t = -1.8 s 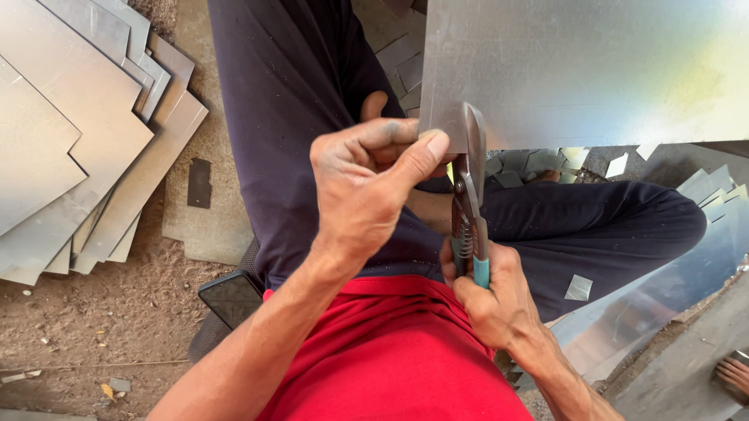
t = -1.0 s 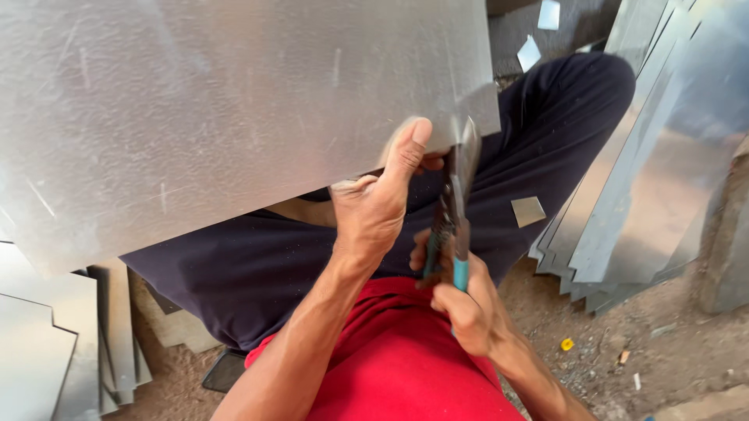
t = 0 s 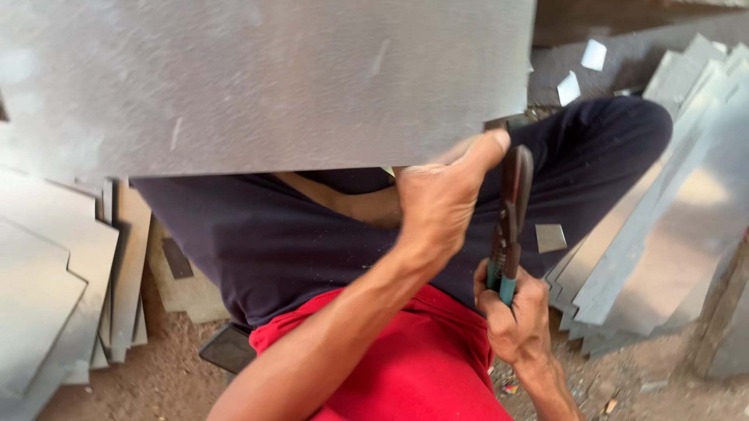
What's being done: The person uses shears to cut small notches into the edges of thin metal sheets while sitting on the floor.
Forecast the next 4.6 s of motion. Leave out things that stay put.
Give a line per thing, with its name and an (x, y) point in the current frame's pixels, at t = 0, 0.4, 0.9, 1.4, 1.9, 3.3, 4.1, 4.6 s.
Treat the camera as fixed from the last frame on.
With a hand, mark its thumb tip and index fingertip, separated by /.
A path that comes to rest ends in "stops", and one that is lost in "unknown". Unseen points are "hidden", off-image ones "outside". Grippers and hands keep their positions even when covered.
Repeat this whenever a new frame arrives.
metal shears with teal handles: (508, 228) (461, 225) (368, 196) (389, 200) (492, 213) (407, 177) (276, 266) (392, 204)
thin silver metal sheet: (263, 84) (383, 56) (433, 35) (442, 47) (282, 76) (220, 60) (8, 284) (8, 284)
left hand: (502, 134)/(487, 127) (166, 156)/(192, 149) (280, 153)/(283, 146) (257, 70)/(273, 113) (447, 123)/(450, 117) outside outside (180, 124)/(180, 116)
right hand: (490, 285)/(482, 282) (460, 291)/(447, 285) (381, 289)/(358, 242) (395, 270)/(393, 269) (460, 291)/(443, 241) (423, 279)/(393, 258) (319, 333)/(309, 327) (407, 274)/(400, 268)

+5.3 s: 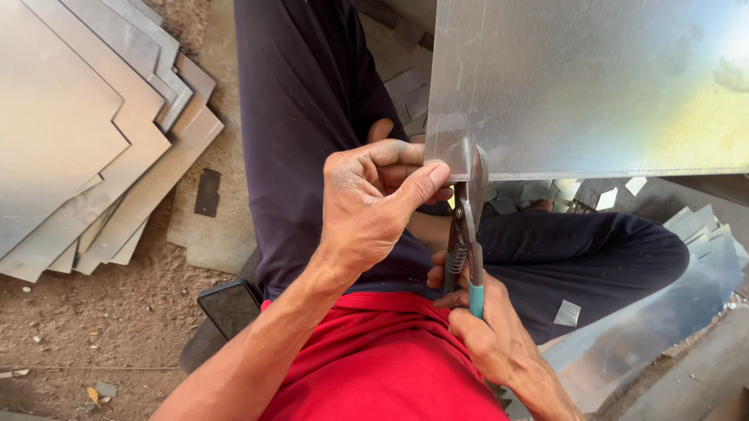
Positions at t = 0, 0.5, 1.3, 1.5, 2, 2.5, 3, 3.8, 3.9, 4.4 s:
metal shears with teal handles: (467, 228) (471, 229) (562, 283) (562, 281) (546, 282) (517, 279) (474, 225) (523, 287) (550, 298) (566, 293)
thin silver metal sheet: (591, 88) (598, 97) (501, 123) (498, 125) (495, 108) (519, 102) (599, 114) (572, 112) (515, 76) (560, 127)
left hand: (440, 170)/(444, 154) (469, 106)/(446, 142) (593, 232)/(589, 218) (588, 232)/(585, 218) (598, 207)/(579, 193) (334, 122)/(321, 95) (455, 166)/(457, 155) (538, 157)/(527, 181) (574, 201)/(563, 211) (620, 247)/(614, 239)
right hand: (460, 316)/(439, 260) (460, 292)/(459, 292) (531, 348)/(518, 295) (533, 347)/(518, 300) (545, 333)/(538, 325) (504, 336)/(489, 325) (464, 316)/(444, 260) (511, 352)/(490, 310) (514, 359)/(498, 312) (532, 348)/(518, 303)

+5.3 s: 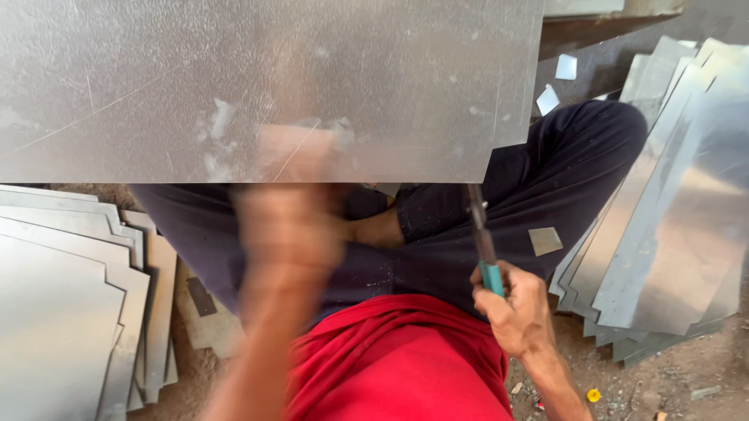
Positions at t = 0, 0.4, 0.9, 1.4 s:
metal shears with teal handles: (482, 234) (410, 241) (346, 217) (354, 217)
thin silver metal sheet: (269, 88) (359, 54) (299, 80) (306, 91)
left hand: (310, 160)/(289, 134) (248, 180)/(257, 175) (251, 180)/(257, 170) (236, 154)/(254, 169)
right hand: (482, 291)/(477, 289) (422, 308)/(411, 296) (359, 306)/(341, 258) (364, 286)/(364, 287)

